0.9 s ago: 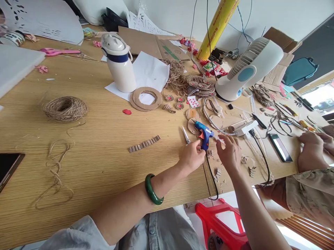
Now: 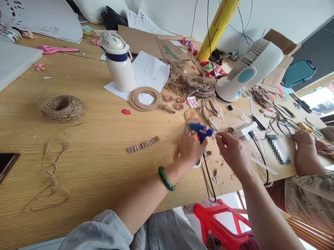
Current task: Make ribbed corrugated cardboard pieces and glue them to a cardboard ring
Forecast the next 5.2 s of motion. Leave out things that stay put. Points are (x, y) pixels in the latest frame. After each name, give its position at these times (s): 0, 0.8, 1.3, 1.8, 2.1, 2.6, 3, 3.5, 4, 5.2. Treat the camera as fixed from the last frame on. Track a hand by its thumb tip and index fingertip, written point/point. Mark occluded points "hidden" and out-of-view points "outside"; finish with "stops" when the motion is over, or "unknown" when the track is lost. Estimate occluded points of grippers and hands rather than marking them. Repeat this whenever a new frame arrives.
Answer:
blue hot glue gun: (202, 132) (203, 133) (209, 132) (210, 136) stops
long translucent glue stick: (249, 156) (252, 166) (225, 140) (225, 143) (224, 144) (225, 145) (224, 144) (224, 145) (224, 145) (220, 143)
left hand: (206, 138)/(198, 138) (206, 142)/(201, 140) (215, 142)/(208, 137) (214, 140)/(213, 144) (215, 142)/(212, 146) (216, 144)/(213, 148) (215, 142)/(212, 145) (216, 144)/(213, 147) (215, 145)/(216, 145) (217, 151)/(217, 137)
right hand: (218, 136)/(216, 136) (218, 142)/(219, 149) (225, 143)/(221, 146) (225, 145)/(222, 149) (224, 146)/(221, 151) (222, 147)/(221, 150) (226, 149)/(222, 149) (225, 149)/(222, 150) (222, 147)/(220, 147) (222, 145)/(220, 139)

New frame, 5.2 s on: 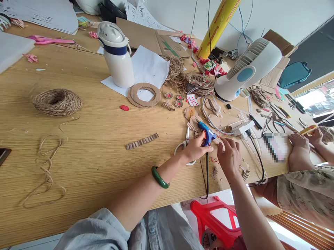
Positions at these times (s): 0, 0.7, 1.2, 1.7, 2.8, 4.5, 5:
long translucent glue stick: (219, 141) (224, 150) stops
ribbed corrugated cardboard strip: (142, 142) (150, 138) (143, 147) (148, 133) (139, 128) (147, 138) (142, 134)
left hand: (216, 148)/(216, 134) (151, 132)/(155, 128) (142, 133)/(147, 129) (143, 134)/(145, 133) (135, 127)/(139, 127) (143, 136)/(149, 133) (142, 132)/(142, 121)
right hand: (221, 143)/(219, 137) (172, 143)/(166, 138) (151, 137)/(149, 137) (158, 130)/(155, 130) (178, 153)/(171, 143) unknown

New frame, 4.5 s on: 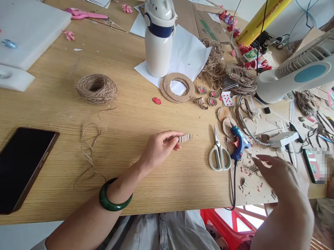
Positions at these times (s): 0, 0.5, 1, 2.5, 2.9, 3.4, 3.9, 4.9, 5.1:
ribbed corrugated cardboard strip: (181, 140) (176, 135) (182, 135) stops
left hand: (180, 139)/(184, 135) (180, 135)/(177, 120) (176, 130)/(176, 131) (179, 136)/(180, 140) (180, 136)/(180, 141) (181, 138)/(183, 138) (181, 136)/(180, 138) stops

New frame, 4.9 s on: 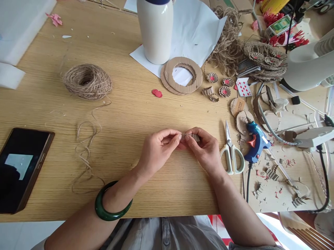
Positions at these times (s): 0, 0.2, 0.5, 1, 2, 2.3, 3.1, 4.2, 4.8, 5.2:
left hand: (184, 136)/(183, 139) (183, 136)/(183, 139) (183, 136)/(184, 138) (186, 137)/(185, 138) (184, 136)/(185, 138) (183, 137)/(186, 138) (184, 138)/(185, 139) (188, 141)/(189, 142) (184, 137)/(183, 141) (186, 138)/(183, 141)

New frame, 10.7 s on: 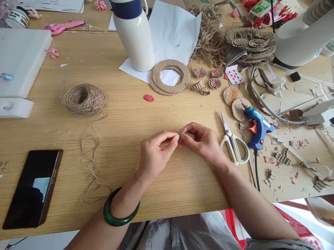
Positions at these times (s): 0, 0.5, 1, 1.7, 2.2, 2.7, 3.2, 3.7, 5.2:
left hand: (179, 137)/(180, 140) (178, 137)/(181, 139) (180, 140)/(183, 139) (179, 138)/(180, 140) (180, 138)/(181, 140) (179, 139)/(182, 135) (179, 135)/(176, 137) (181, 135)/(178, 137) (185, 142)/(183, 141)

